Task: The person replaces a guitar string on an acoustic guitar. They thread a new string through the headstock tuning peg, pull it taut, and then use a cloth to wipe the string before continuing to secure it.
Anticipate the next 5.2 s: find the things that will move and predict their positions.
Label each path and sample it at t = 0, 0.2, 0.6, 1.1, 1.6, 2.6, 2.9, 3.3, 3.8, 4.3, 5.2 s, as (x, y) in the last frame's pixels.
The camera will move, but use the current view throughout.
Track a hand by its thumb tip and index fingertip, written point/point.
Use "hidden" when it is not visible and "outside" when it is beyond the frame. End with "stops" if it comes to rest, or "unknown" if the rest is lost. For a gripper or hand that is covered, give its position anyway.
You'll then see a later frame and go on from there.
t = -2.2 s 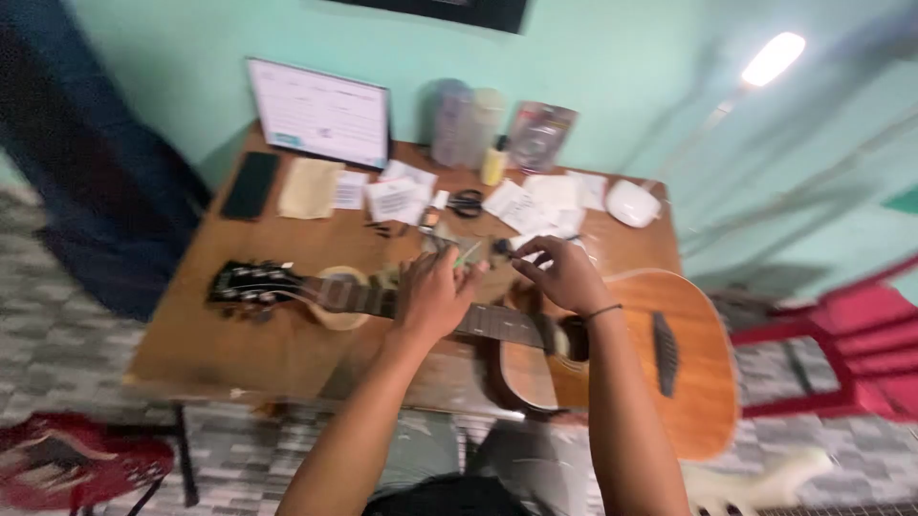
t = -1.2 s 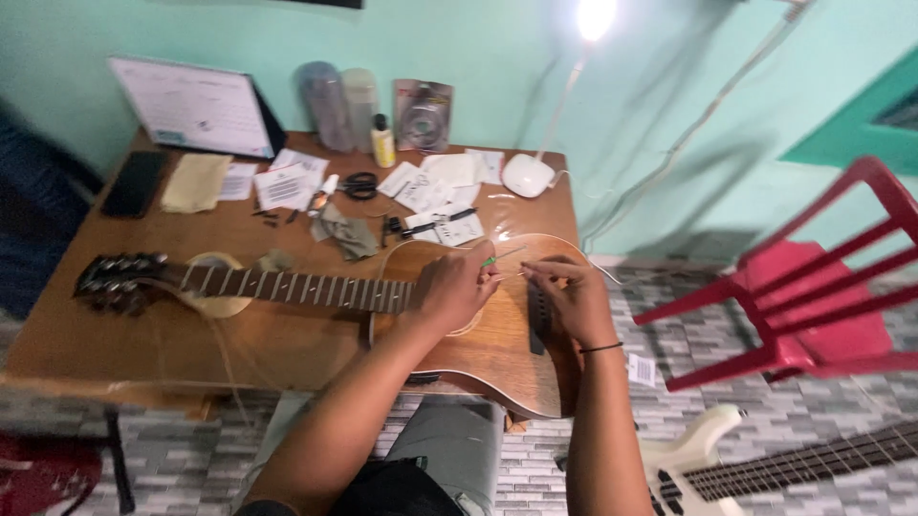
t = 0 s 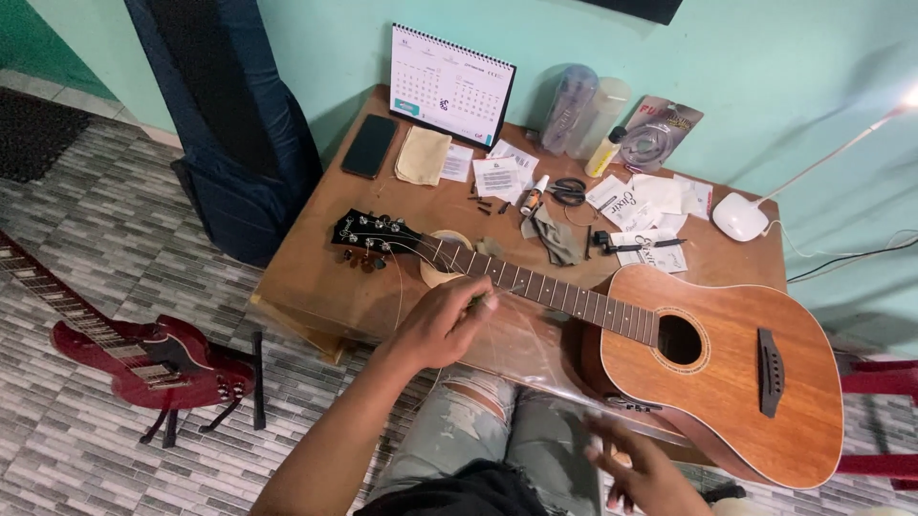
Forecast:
small thin green-handled tool: (590, 326) (584, 317) (571, 300) (604, 161) (569, 204) (561, 211) stops
bronze guitar string: (400, 294) (400, 294) (400, 294) (400, 294) (400, 294) (400, 294) (406, 292) (407, 286) (417, 273) (365, 268) (405, 261)
left hand: (493, 300)/(479, 318) (496, 303)/(482, 321) (562, 306)/(558, 331) (607, 171)/(607, 157) (554, 207)/(556, 211) (401, 213)/(392, 211) (366, 263)/(358, 261) (383, 267)/(378, 262) (395, 269)/(399, 275) (316, 293)/(324, 297) (369, 270)/(370, 259)
right hand: (587, 451)/(581, 423) (578, 377)/(571, 376) (575, 304)/(579, 302) (632, 164)/(628, 164) (583, 208)/(579, 214) (460, 226)/(451, 215) (407, 254)/(404, 245) (386, 253)/(396, 245) (395, 246)/(396, 247) (402, 252)/(406, 245) (392, 255)/(393, 254)

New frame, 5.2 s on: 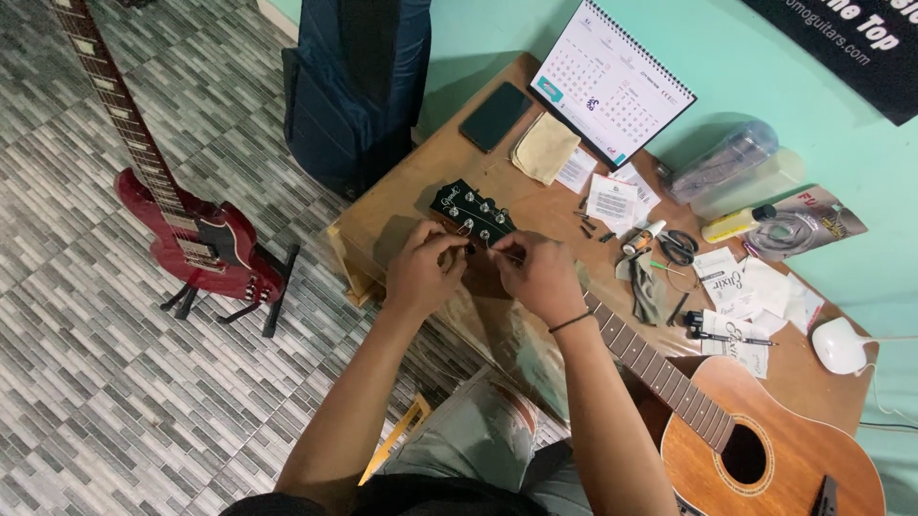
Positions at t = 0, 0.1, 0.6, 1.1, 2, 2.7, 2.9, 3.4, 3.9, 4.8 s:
bronze guitar string: (485, 251) (489, 249) (487, 231) (488, 251) (490, 250) (490, 224) (485, 226) (498, 229) (497, 242) (503, 248)
right hand: (497, 253)/(498, 252) (504, 257)/(505, 255) (502, 217)/(509, 219) (499, 257)/(498, 255) (498, 255)/(495, 252) (501, 211)/(503, 213) (491, 210)/(492, 211) (514, 214)/(513, 214) (509, 235)/(513, 241) (513, 254)/(521, 254)

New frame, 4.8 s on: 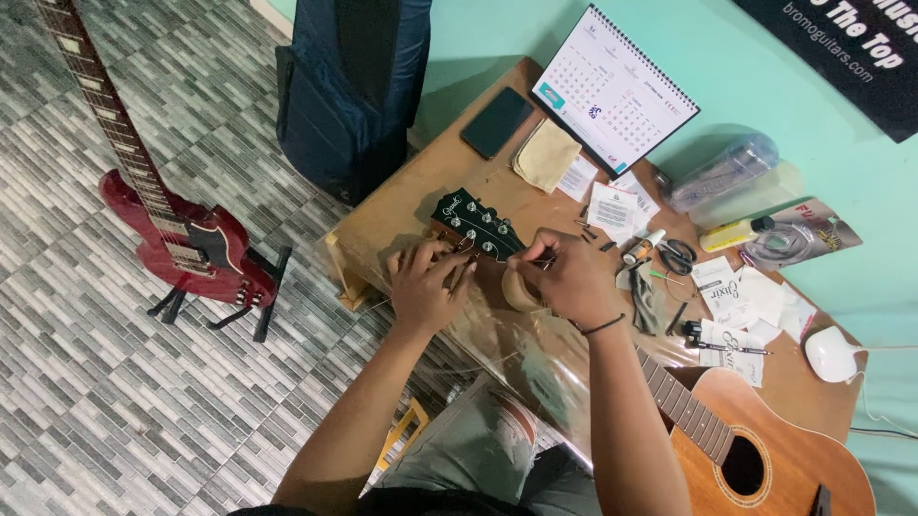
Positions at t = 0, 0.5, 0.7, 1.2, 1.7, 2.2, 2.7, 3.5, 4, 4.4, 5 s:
bronze guitar string: (502, 259) (503, 258) (502, 263) (504, 265) (512, 258) (501, 238) (498, 233) (489, 234) (498, 240) (496, 239) (564, 288)
left hand: (471, 263)/(465, 259) (476, 264)/(466, 258) (480, 261)/(469, 253) (493, 256)/(483, 255) (496, 247)/(487, 231) (487, 237)/(491, 234) (489, 239)/(490, 236) (473, 242)/(482, 234) (487, 240)/(484, 237) (487, 243)/(485, 239) (519, 264)/(526, 258)
right hand: (513, 268)/(522, 268) (517, 266)/(525, 267) (514, 272)/(525, 278) (511, 277)/(523, 283) (516, 270)/(527, 276) (499, 245)/(514, 235) (504, 235)/(503, 234) (503, 241)/(518, 235) (509, 237)/(509, 236) (509, 231)/(520, 229) (590, 311)/(583, 308)

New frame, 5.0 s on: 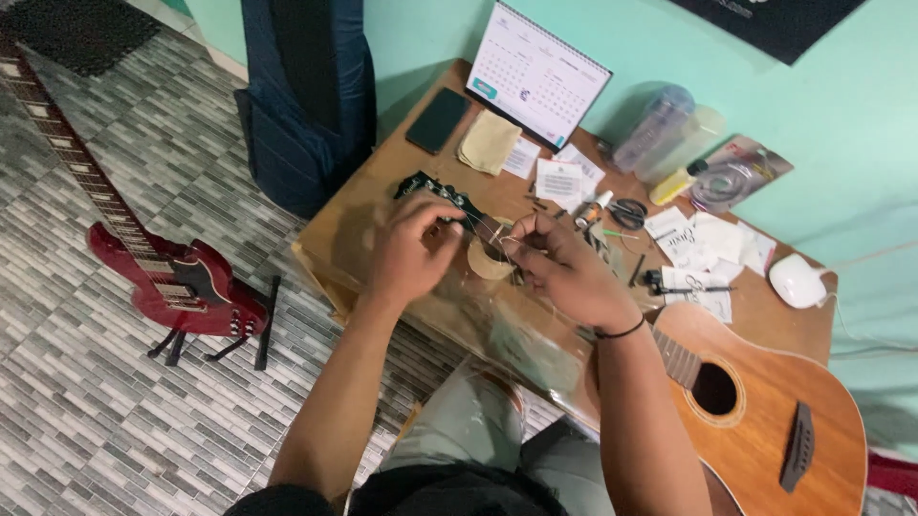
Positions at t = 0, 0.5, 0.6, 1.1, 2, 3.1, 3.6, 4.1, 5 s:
bronze guitar string: (495, 236) (537, 365) (522, 376) (474, 308) (776, 247) (886, 276) (913, 229) (723, 262) (791, 327)
left hand: (455, 224)/(460, 218) (533, 387)/(540, 400) (524, 369)/(539, 372) (378, 265)/(402, 275) (698, 402)/(752, 460) (716, 281)/(720, 356) (804, 395)/(755, 343) (802, 317)/(740, 296) (797, 352)/(754, 341)
right hand: (517, 251)/(513, 250) (581, 327)/(576, 280) (567, 357)/(515, 349) (595, 378)/(562, 395) outside outside outside (781, 373)/(741, 378) (829, 320)/(841, 316)

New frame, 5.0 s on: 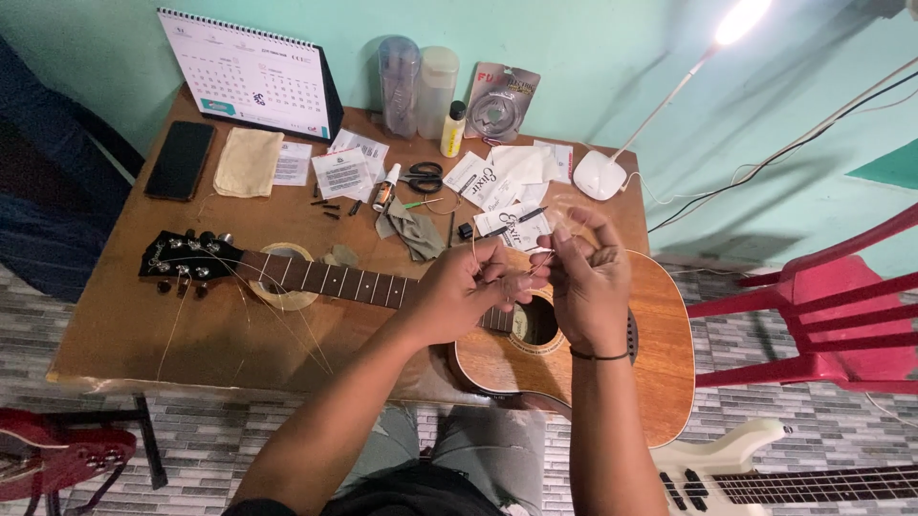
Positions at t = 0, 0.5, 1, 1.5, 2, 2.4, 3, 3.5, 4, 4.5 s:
bronze guitar string: (528, 252) (514, 267) (509, 259) (513, 264) (507, 253) (517, 250) (515, 257) (518, 247) (507, 296) (513, 309)
left hand: (528, 279)/(493, 284) (469, 259)/(457, 231) (453, 238)/(445, 235) (459, 248)/(464, 221) (463, 260)/(468, 244) (443, 251)/(451, 250) (441, 234)/(439, 236) (408, 210)/(407, 217) (478, 252)/(469, 250) (464, 244)/(463, 247)
right hand: (561, 229)/(575, 219) (583, 230)/(594, 221) (567, 233)/(576, 229) (546, 243)/(552, 234) (553, 247)/(560, 232) (599, 247)/(602, 239) (597, 239)/(602, 229) (628, 241)/(649, 236) (533, 264)/(554, 225) (591, 241)/(588, 225)

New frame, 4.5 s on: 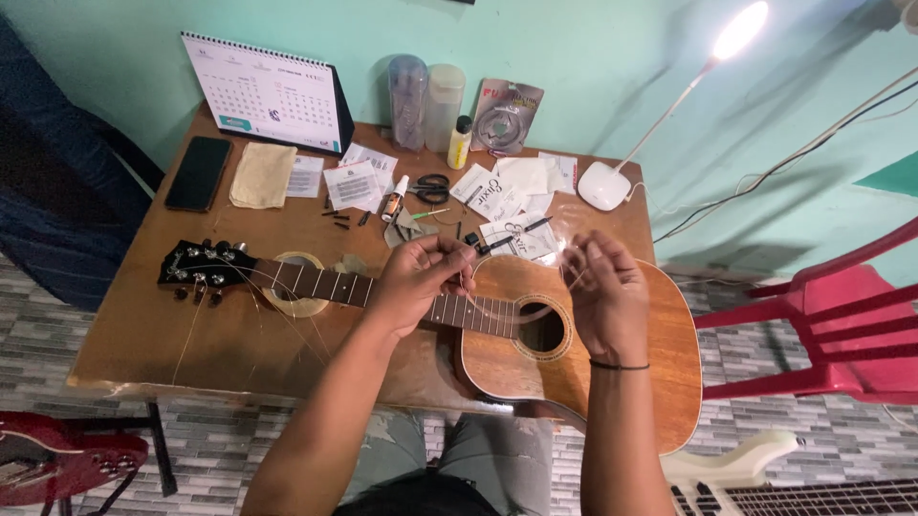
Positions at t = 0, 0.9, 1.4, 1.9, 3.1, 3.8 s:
bronze guitar string: (516, 315) (525, 332) (547, 258) (570, 210) hidden hidden
bronze guitar string: (188, 337) (188, 337) (188, 337) (188, 337) (173, 309) (182, 309)
left hand: (469, 251)/(468, 255) (482, 267)/(483, 272) (487, 210)/(495, 216) (520, 261)/(510, 226) (190, 333)/(187, 325) (206, 320)/(205, 318)
right hand: (593, 249)/(590, 233) (546, 283)/(564, 275) (572, 249)/(574, 246) (579, 180)/(577, 182) (280, 312)/(301, 307) (250, 334)/(257, 330)

